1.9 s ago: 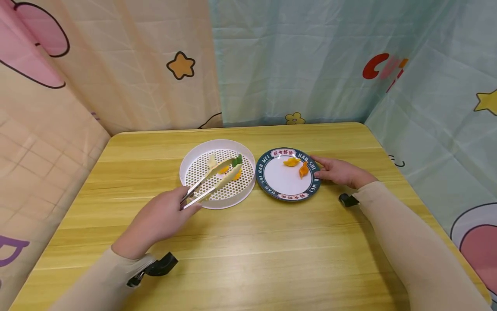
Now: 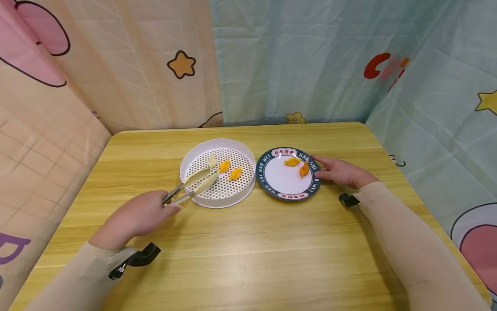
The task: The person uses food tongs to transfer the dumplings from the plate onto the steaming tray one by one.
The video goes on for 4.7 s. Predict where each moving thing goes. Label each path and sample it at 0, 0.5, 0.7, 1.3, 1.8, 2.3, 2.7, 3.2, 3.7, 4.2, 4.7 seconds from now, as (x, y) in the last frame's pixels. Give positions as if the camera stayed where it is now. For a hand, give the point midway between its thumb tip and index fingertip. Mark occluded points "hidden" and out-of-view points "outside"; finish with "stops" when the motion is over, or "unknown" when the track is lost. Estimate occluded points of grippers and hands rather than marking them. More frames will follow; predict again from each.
metal food tongs with cream tips: (190, 187) (189, 183) (209, 178) (278, 179) (288, 180) stops
left hand: (171, 212) (174, 207) (193, 202) (259, 200) (273, 199) (275, 197) stops

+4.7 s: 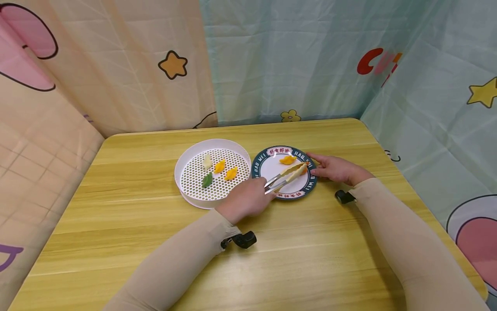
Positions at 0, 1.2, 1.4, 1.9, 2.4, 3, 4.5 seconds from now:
metal food tongs with cream tips: (283, 178) (258, 168) (244, 166) (210, 169) (194, 171) (195, 166) (199, 166)
orange dumpling: (303, 166) (285, 151) (271, 147) (235, 150) (218, 151) (217, 151) (218, 157)
left hand: (269, 194) (242, 193) (228, 191) (196, 194) (182, 191) (182, 186) (184, 183)

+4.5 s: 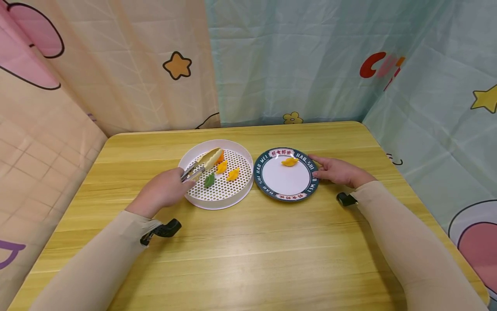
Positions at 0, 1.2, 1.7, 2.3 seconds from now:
metal food tongs with cream tips: (201, 166) (238, 164) (265, 166) (274, 168)
left hand: (186, 183) (221, 184) (247, 185) (256, 184)

